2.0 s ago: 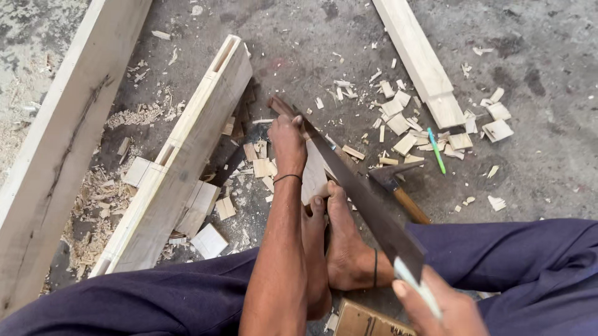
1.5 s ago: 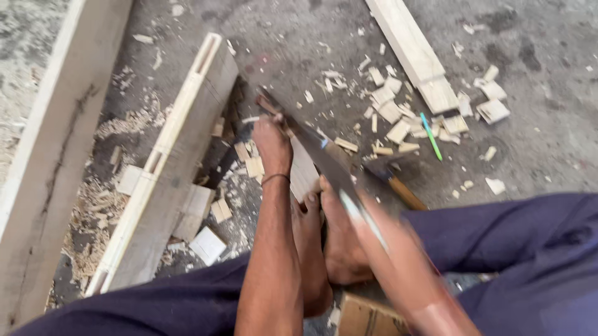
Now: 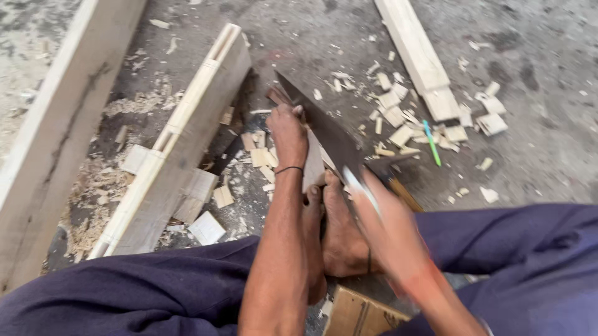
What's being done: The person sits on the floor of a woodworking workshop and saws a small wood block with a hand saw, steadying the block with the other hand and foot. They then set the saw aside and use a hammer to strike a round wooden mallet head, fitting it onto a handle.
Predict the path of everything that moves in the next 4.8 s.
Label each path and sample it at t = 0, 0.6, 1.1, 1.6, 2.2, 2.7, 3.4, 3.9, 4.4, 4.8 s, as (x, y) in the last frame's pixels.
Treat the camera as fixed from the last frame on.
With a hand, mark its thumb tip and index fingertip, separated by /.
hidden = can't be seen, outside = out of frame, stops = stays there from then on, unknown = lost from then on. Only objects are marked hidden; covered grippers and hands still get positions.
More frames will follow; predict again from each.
hand saw with white handle: (329, 135) (357, 181) (349, 165) (334, 138) (341, 154) (359, 173) (359, 170) (386, 196) (465, 203) outside
small wood block with tenon: (313, 161) (313, 162) (314, 165) (315, 163) (315, 165) (313, 165) (313, 169) (311, 167) (305, 163) (293, 173)
left hand: (298, 109)/(292, 113) (296, 108)/(290, 113) (299, 110)/(294, 111) (302, 108)/(295, 113) (300, 107)/(294, 113) (297, 106)/(291, 113) (299, 107)/(292, 116) (295, 107)/(290, 116) (295, 114)/(288, 118) (285, 132)/(280, 123)
right hand: (371, 208)/(365, 187) (403, 238)/(397, 215) (382, 228)/(377, 201) (363, 202)/(357, 169) (391, 236)/(381, 204) (410, 253)/(402, 220) (403, 246)/(387, 225) (421, 270)/(413, 233) (517, 286)/(513, 246) outside

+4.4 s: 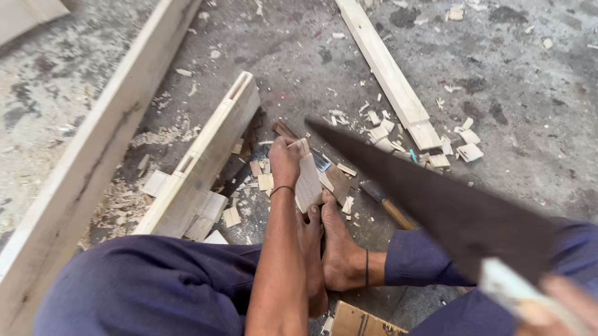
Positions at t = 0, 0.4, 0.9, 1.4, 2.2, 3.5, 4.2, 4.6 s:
hand saw with white handle: (448, 213) (537, 39) (363, 91) (353, 127) (340, 130) stops
small wood block with tenon: (306, 179) (295, 184) (269, 180) (242, 285) (254, 213) (246, 217) (232, 233) (232, 233)
left hand: (297, 142)/(291, 145) (289, 156)/(285, 147) (265, 150)/(266, 149) (255, 208)/(254, 208) (261, 226)/(252, 219) (248, 211)/(242, 200) (244, 156)/(240, 154) (251, 166)/(251, 162)
right hand: (495, 277)/(489, 244) (552, 184)/(564, 129) (392, 152)/(383, 126) (358, 257)/(360, 256) (340, 222)/(332, 214) (327, 201)/(315, 196) (302, 198)/(295, 197) (284, 181)/(280, 183)

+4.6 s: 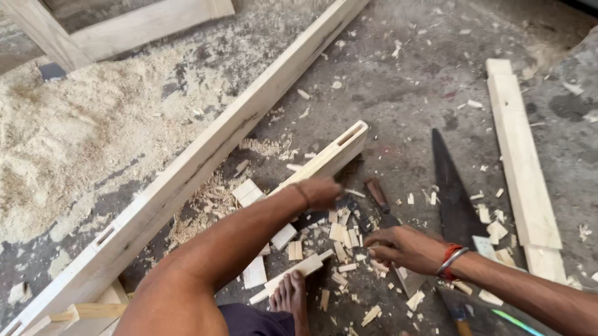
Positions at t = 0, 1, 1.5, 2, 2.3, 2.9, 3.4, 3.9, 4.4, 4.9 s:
small wood block with tenon: (292, 274) (292, 274) (309, 273) (313, 267) stops
chisel with round wooden handle: (385, 209) (385, 209) (392, 200) (344, 207) (320, 221) (328, 217) (328, 220) (329, 220) (344, 227) (338, 230)
adze hammer with wooden handle: (458, 315) (458, 315) (458, 315) (458, 315) (458, 315) (460, 317) (465, 309) (464, 308) (463, 305) (486, 191)
left hand: (337, 207)/(338, 202) (333, 219)/(332, 220) (318, 275)/(312, 266) (329, 274)/(320, 244) (338, 227)/(339, 216) (347, 227)/(340, 221) (348, 228)/(341, 224) (348, 230)/(342, 224) (358, 241)/(350, 219) (354, 245)/(350, 223)
right hand: (372, 252)/(365, 248) (420, 236)/(427, 239) outside outside outside outside outside outside outside outside

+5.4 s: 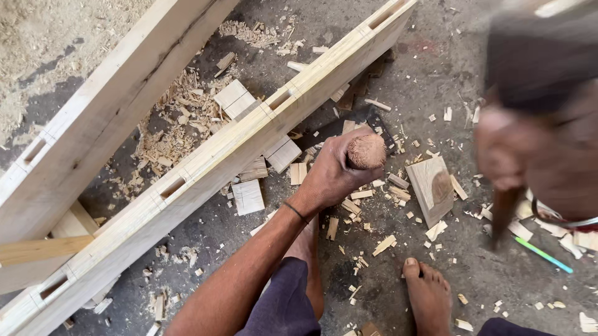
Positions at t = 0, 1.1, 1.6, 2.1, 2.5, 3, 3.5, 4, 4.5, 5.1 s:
chisel with round wooden handle: (365, 153) (355, 132) (373, 145) (372, 151) (377, 144) (351, 136) (350, 134) (355, 141) (339, 155) (325, 136)
adze hammer with wooden handle: (542, 79) (483, 125) (569, 87) (436, 143) (516, 108) (481, 129) (484, 133) (481, 129) (404, 136) (409, 141)
left hand: (383, 176)/(375, 157) (376, 145)/(369, 140) (393, 169)/(387, 139) (393, 167)/(396, 143) (390, 166)/(391, 136) (375, 144)/(365, 143) (375, 146)/(361, 147) (378, 156)/(369, 147) (369, 167)/(366, 148) (360, 151)/(358, 144)
right hand: (412, 262)/(424, 264) (405, 264)/(414, 263) (406, 263)/(416, 266) (406, 263)/(416, 264) (407, 264)/(415, 265) (402, 265)/(409, 267) (402, 266)/(409, 267) (407, 264)/(416, 267) (401, 268)/(409, 266) (397, 269)/(406, 265)

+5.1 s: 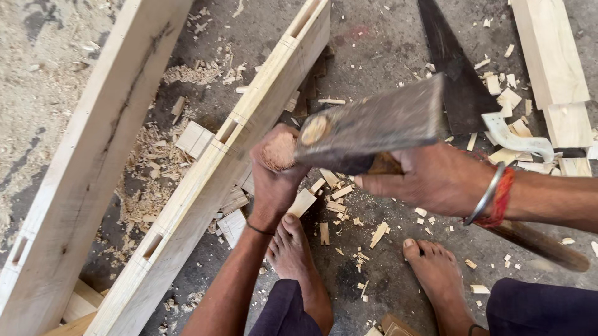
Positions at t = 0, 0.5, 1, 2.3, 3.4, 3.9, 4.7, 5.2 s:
chisel with round wooden handle: (280, 152) (301, 153) (300, 151) (302, 150) (301, 149) (311, 162) (296, 167) (286, 170)
adze hammer with wooden handle: (372, 126) (396, 116) (401, 117) (403, 120) (402, 122) (388, 119) (328, 167) (366, 145)
left hand: (318, 156)/(314, 150) (330, 156)/(327, 149) (331, 159)/(327, 149) (333, 159)/(328, 152) (335, 155)/(329, 151) (336, 168)/(331, 155) (326, 183)/(313, 158) (324, 172)/(311, 158)
right hand: (407, 250)/(415, 243) (408, 247)/(416, 247) (412, 244)/(421, 245) (413, 244)/(421, 245) (413, 244)/(421, 245) (413, 245)/(419, 245) (406, 257)/(410, 249) (406, 261)/(404, 248)

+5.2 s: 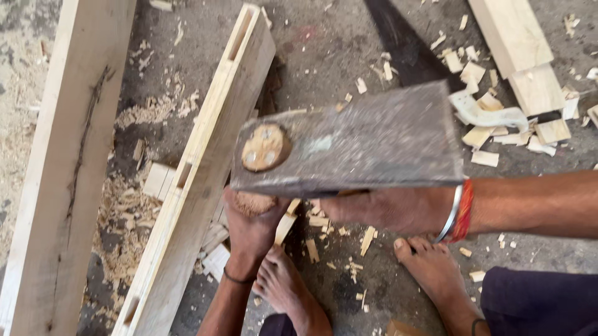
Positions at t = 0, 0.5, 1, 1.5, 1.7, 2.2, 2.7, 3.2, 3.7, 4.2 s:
small wood block with tenon: (283, 229) (283, 229) (283, 229) (282, 224) (281, 222) (280, 218) (300, 237) (262, 251) (258, 265) (270, 250)
chisel with round wooden handle: (253, 202) (244, 204) (236, 206) (253, 243) (255, 246) (240, 238) (265, 244) (257, 225) (263, 230) (270, 203)
adze hammer with wooden handle: (341, 145) (307, 197) (350, 182) (430, 184) (440, 174) (449, 167) (446, 165) (451, 157) (453, 150) (455, 141)
left hand: (292, 195)/(277, 183) (293, 203)/(276, 186) (276, 196)/(251, 178) (302, 224)/(278, 207) (297, 226)/(277, 212) (279, 221)/(269, 203) (310, 234)/(300, 217) (286, 220)/(280, 213) (293, 228)/(282, 223) (292, 213)/(283, 196)

